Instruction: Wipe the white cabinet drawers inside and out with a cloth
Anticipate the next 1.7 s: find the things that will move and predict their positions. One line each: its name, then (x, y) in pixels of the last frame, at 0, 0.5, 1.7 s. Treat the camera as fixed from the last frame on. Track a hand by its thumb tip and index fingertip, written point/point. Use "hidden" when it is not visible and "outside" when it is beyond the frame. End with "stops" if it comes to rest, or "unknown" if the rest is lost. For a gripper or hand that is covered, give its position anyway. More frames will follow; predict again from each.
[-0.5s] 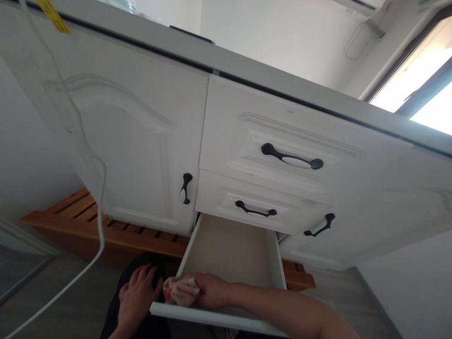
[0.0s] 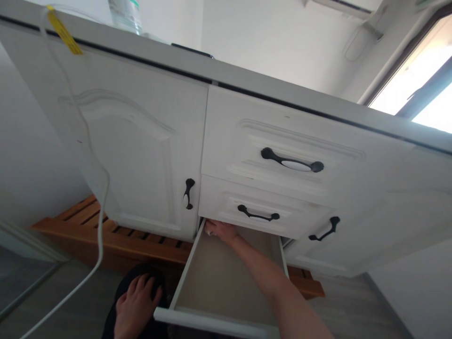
small pinkish cloth: (210, 229) (265, 237) (213, 226)
right hand: (212, 225)/(206, 221) (266, 236)/(263, 226) (214, 222)/(216, 218)

